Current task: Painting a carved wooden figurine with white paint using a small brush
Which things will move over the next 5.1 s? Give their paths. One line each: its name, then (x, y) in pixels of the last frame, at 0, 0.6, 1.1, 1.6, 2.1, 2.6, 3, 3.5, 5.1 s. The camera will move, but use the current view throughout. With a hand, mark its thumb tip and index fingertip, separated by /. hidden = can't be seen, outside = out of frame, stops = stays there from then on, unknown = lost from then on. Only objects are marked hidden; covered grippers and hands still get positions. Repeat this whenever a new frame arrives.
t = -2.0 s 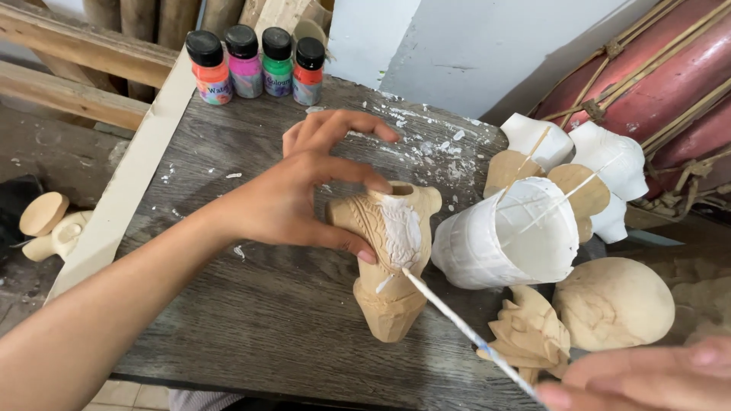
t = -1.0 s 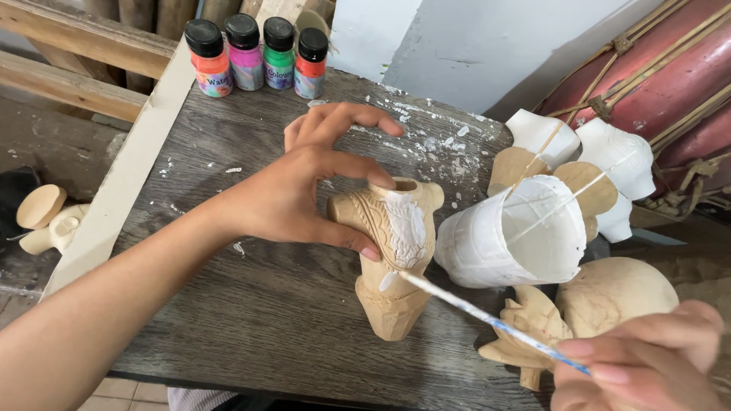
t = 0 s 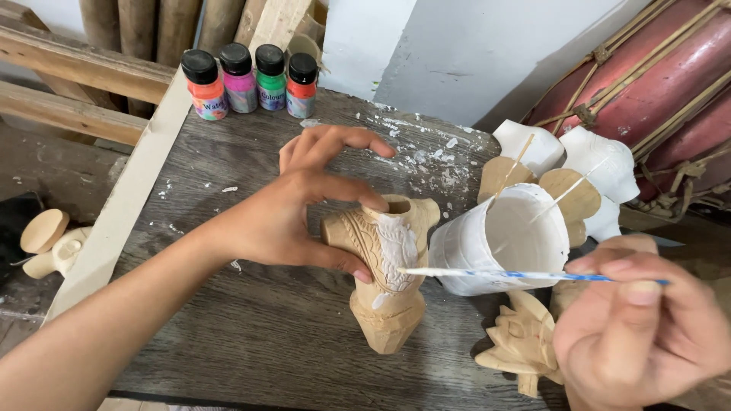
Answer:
thin blue paintbrush coated in white paint: (525, 275) (516, 259) (617, 239) (619, 243) (522, 254) (526, 258) (579, 242) (619, 217) (486, 330)
left hand: (365, 286)/(386, 223) (365, 287)/(388, 224) (358, 278)/(374, 214) (351, 269)/(364, 205) (351, 272)/(364, 211) (350, 273)/(364, 214) (348, 279)/(363, 217) (346, 279)/(363, 222) (348, 277)/(368, 218)
right hand: (640, 287)/(622, 277) (634, 263)/(611, 257) outside/(717, 258) (710, 230)/(662, 240) (532, 245)/(524, 251) (539, 249)/(530, 252) (644, 225)/(629, 228) (726, 207)/(699, 205) (588, 400)/(585, 358)

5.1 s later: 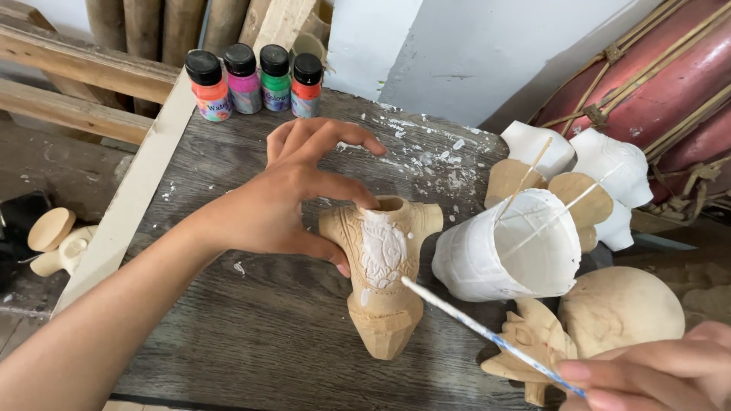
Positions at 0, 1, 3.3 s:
thin blue paintbrush coated in white paint: (493, 338) (511, 301) hidden
right hand: outside/(598, 372) (645, 372)/(620, 347) unknown

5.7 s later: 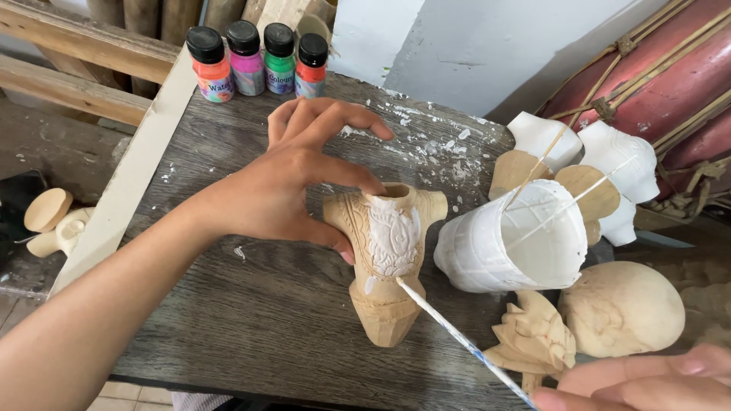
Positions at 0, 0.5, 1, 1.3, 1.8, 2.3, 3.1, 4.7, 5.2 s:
thin blue paintbrush coated in white paint: (474, 351) (516, 303) (510, 300) (501, 302) (501, 306) (519, 307) (504, 324) (519, 331) (592, 257)
right hand: (672, 380)/(629, 364) (659, 351)/(626, 336) (654, 357)/(625, 337) (647, 350)/(613, 334) (638, 340)/(603, 335) (653, 356)/(621, 338) (567, 380)/(582, 338) (598, 388)/(626, 359) (678, 254)/(630, 248)

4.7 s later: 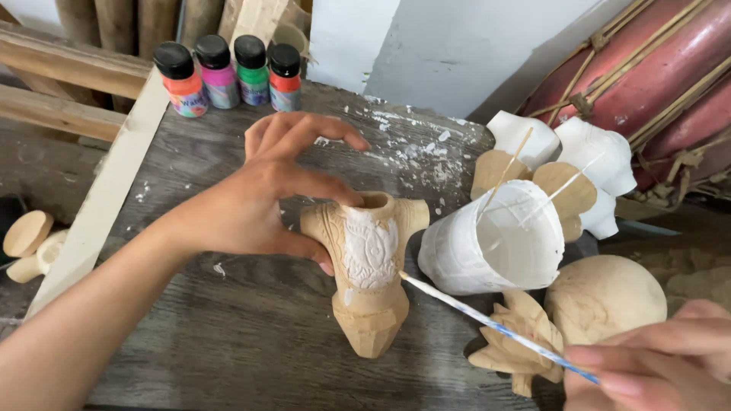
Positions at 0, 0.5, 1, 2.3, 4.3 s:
thin blue paintbrush coated in white paint: (503, 330) (570, 251) (508, 243) (601, 221) (484, 319)
left hand: (335, 281)/(359, 221) (340, 271)/(368, 216) (339, 275)/(370, 217) (327, 254)/(346, 204) (339, 266)/(361, 210)
right hand: (582, 382)/(606, 353) (650, 244)/(606, 240) (521, 235)/(508, 237) (716, 220)/(693, 216) (594, 366)/(587, 351)

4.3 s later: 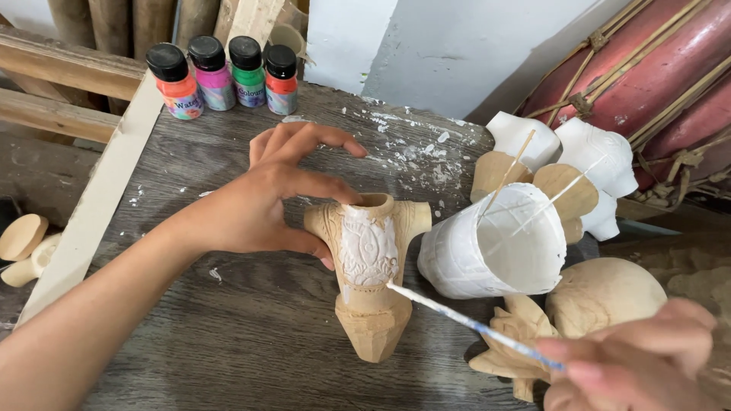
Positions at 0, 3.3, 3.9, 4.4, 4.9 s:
thin blue paintbrush coated in white paint: (482, 329) (488, 339) (527, 238) (503, 325) (511, 299)
left hand: (334, 274)/(356, 217) (333, 280)/(356, 226) (336, 281)/(362, 229) stops
right hand: (596, 379)/(589, 363) (617, 392)/(590, 381) (647, 246)/(613, 233) (597, 347)/(610, 349) (640, 374)/(617, 324)

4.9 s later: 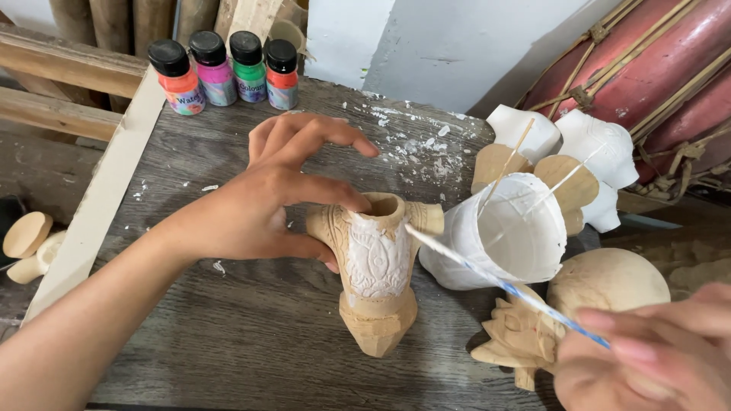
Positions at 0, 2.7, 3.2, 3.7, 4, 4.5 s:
thin blue paintbrush coated in white paint: (512, 290) (492, 311) (480, 310) (478, 311) (504, 279) (530, 245)
right hand: (641, 363)/(618, 313) (666, 343)/(571, 367) (634, 375)/(585, 323) (614, 371)/(582, 322) (647, 335)/(622, 319) (666, 277)/(627, 264)

